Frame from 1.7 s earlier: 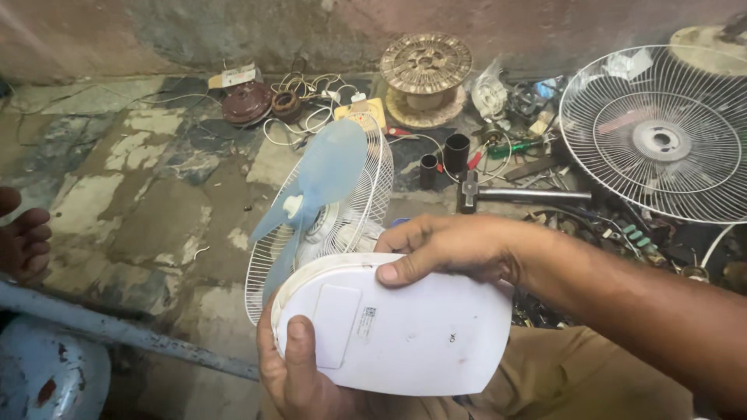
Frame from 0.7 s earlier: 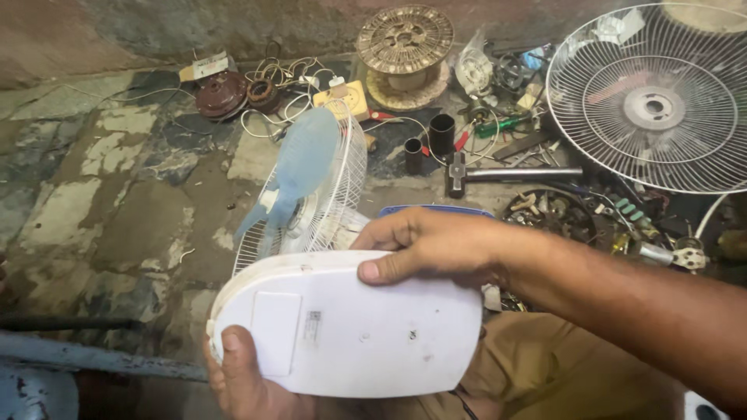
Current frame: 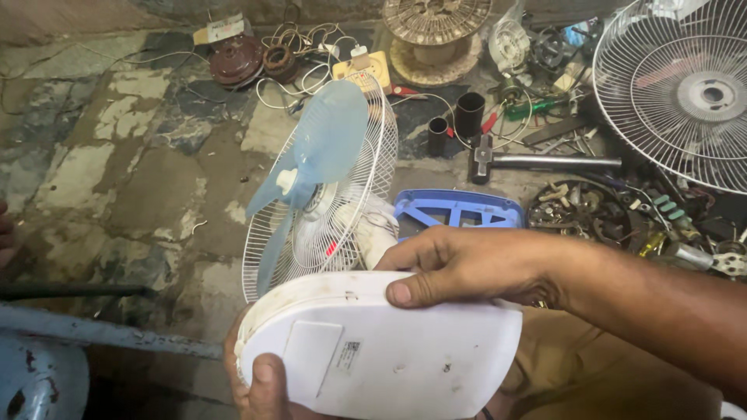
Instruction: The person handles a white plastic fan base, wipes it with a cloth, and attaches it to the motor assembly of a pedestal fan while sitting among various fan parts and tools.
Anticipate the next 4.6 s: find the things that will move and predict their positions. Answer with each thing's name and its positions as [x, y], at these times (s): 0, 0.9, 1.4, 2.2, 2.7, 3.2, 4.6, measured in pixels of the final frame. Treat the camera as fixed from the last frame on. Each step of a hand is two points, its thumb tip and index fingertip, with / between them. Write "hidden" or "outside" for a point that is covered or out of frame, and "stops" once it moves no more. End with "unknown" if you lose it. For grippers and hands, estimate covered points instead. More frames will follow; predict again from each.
white table fan with blue blades: [350, 274] [340, 238] [346, 236] [350, 239] [339, 224] [347, 242] [362, 193]
left hand: [254, 349]/[246, 300] [353, 294]/[321, 253] [302, 252]/[300, 235] [336, 276]/[296, 247] [434, 297]/[393, 261] [348, 253]/[299, 235] [213, 166]/[203, 126]
right hand: [393, 296]/[372, 305] [330, 153]/[354, 179] [365, 141]/[375, 176] [455, 169]/[440, 198] [413, 156]/[412, 179] [333, 138]/[348, 160] [550, 185]/[526, 184]

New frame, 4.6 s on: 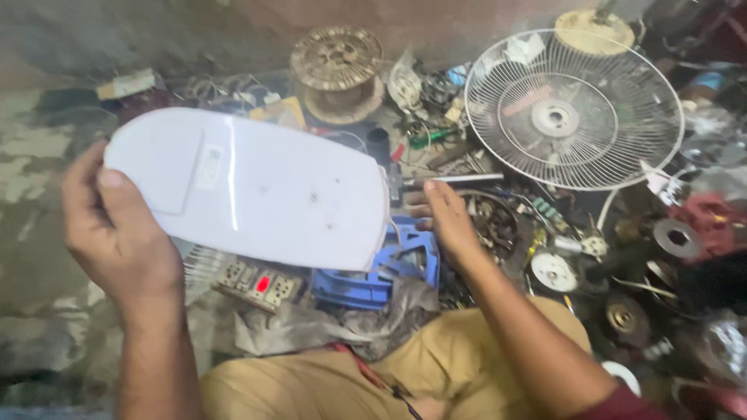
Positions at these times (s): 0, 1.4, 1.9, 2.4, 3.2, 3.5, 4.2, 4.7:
white table fan with blue blades: [251, 196] [263, 206] [258, 196] [261, 196] [253, 178] [253, 203] [260, 198] [259, 198]
blue plastic base frame: [379, 266] [387, 260] [429, 217] [528, 143] [282, 168] [280, 196] [275, 181] [278, 181]
left hand: [110, 179]/[102, 150] [350, 175]/[328, 139] [339, 169]/[330, 133] [328, 159]/[306, 165] [85, 185]/[60, 148] [161, 176]/[130, 127] [138, 195]/[125, 142] [164, 146]/[167, 150]
right hand: [430, 186]/[416, 189] [405, 287]/[409, 259] [416, 256]/[441, 234] [556, 183]/[492, 175] [337, 259]/[366, 191] [343, 273]/[362, 203] [404, 182]/[390, 160] [395, 189]/[391, 161]

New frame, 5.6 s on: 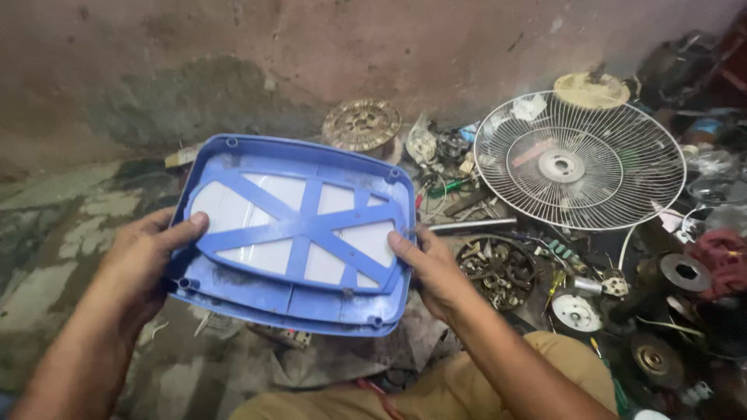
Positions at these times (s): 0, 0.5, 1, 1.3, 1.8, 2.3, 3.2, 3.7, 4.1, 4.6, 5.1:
white table fan with blue blades: [282, 251] [287, 270] [289, 289] [282, 290] [255, 299] [269, 293] [254, 313] [265, 297] [264, 288] [274, 282] [244, 300]
blue plastic base frame: [294, 233] [296, 254] [293, 281] [288, 278] [255, 311] [265, 327] [262, 339] [265, 321] [274, 306] [282, 297] [260, 294]
left hand: [200, 219]/[212, 215] [214, 242]/[212, 242] [219, 289]/[192, 280] [212, 284]/[192, 272] [167, 323]/[148, 306] [183, 349]/[162, 320] [178, 342]/[138, 335] [154, 297]/[164, 303] [173, 331]/[168, 318] [164, 331]/[184, 310] [186, 328]/[167, 305]
right hand: [395, 235]/[394, 223] [391, 216]/[384, 233] [400, 205]/[398, 239] [409, 265]/[400, 266] [367, 256]/[363, 251] [353, 270]/[358, 263] [350, 288]/[356, 275] [354, 269]/[361, 257] [359, 255]/[363, 261] [359, 251]/[368, 240] [196, 240]/[224, 189]

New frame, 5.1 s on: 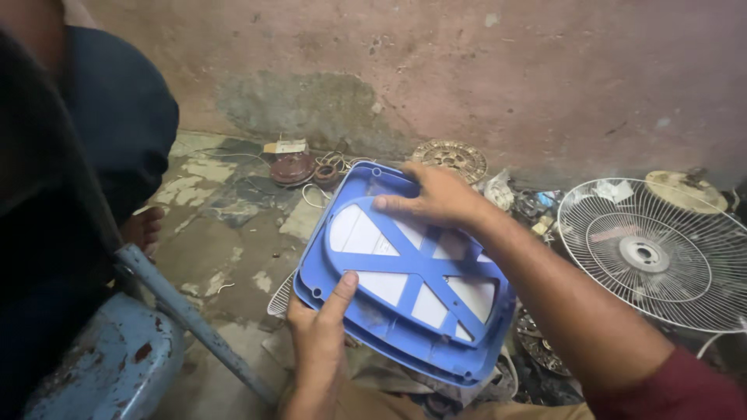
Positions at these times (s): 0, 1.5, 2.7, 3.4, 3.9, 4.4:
white table fan with blue blades: [391, 271] [387, 253] [357, 265] [365, 262] [354, 262] [405, 229]
blue plastic base frame: [406, 271] [482, 202] [445, 228] [444, 230] [442, 228] [367, 42]
left hand: [350, 274]/[330, 251] [489, 293]/[491, 268] [458, 255]/[458, 238] [441, 294]/[442, 285] [440, 266]/[432, 266] [459, 163]/[397, 115]
right hand: [376, 208]/[394, 175] [502, 179]/[506, 166] [448, 215]/[470, 180] [444, 206]/[473, 179] [451, 205]/[474, 183] [548, 209]/[555, 191]

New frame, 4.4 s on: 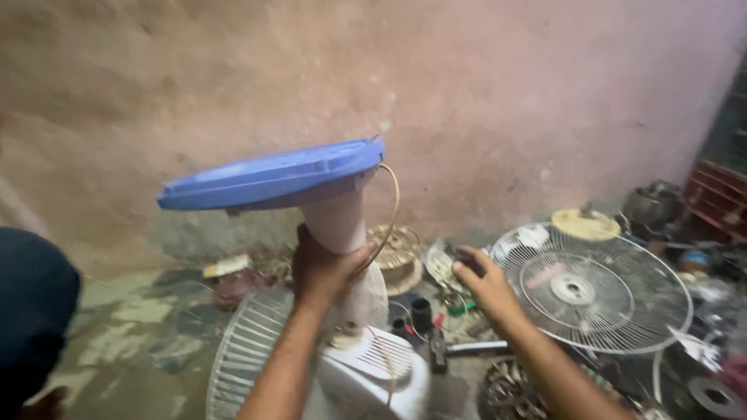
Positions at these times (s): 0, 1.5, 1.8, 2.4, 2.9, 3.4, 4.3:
white table fan with blue blades: [344, 315] [428, 350] [448, 336] [452, 337] [444, 320] [440, 306] [373, 286]
blue plastic base frame: [278, 175] [399, 206] [419, 211] [421, 211] [398, 206] [396, 171] [337, 170]
left hand: [373, 248]/[315, 222] [468, 315]/[426, 258] [419, 260]/[400, 207] [436, 259]/[434, 228] [428, 230]/[436, 187] [418, 198]/[419, 160] [335, 198]/[332, 168]
right hand: [458, 266]/[460, 250] [441, 261]/[463, 207] [444, 262]/[464, 212] [449, 272]/[469, 219] [449, 238]/[472, 202] [459, 253]/[461, 238] [405, 218]/[395, 220]

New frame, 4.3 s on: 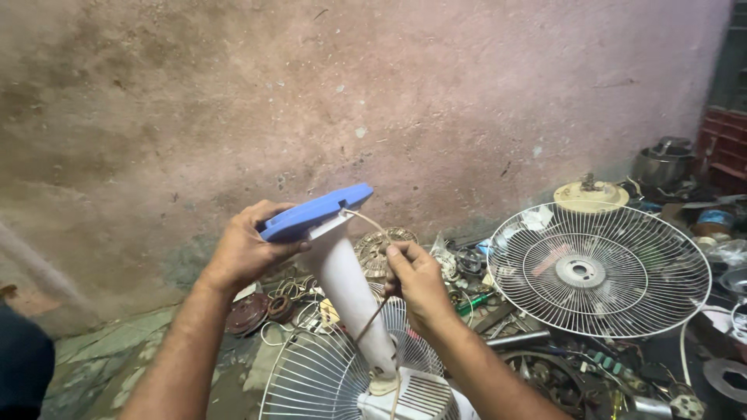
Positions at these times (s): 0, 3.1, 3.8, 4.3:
white table fan with blue blades: [364, 333] [384, 331] stops
blue plastic base frame: [306, 216] [333, 215] [336, 221] [335, 227]
small yellow screwdriver: hidden hidden [396, 229] [392, 244]
left hand: [307, 247]/[300, 214] [348, 235]/[338, 201] [368, 239]/[358, 205] [370, 239]/[354, 213]

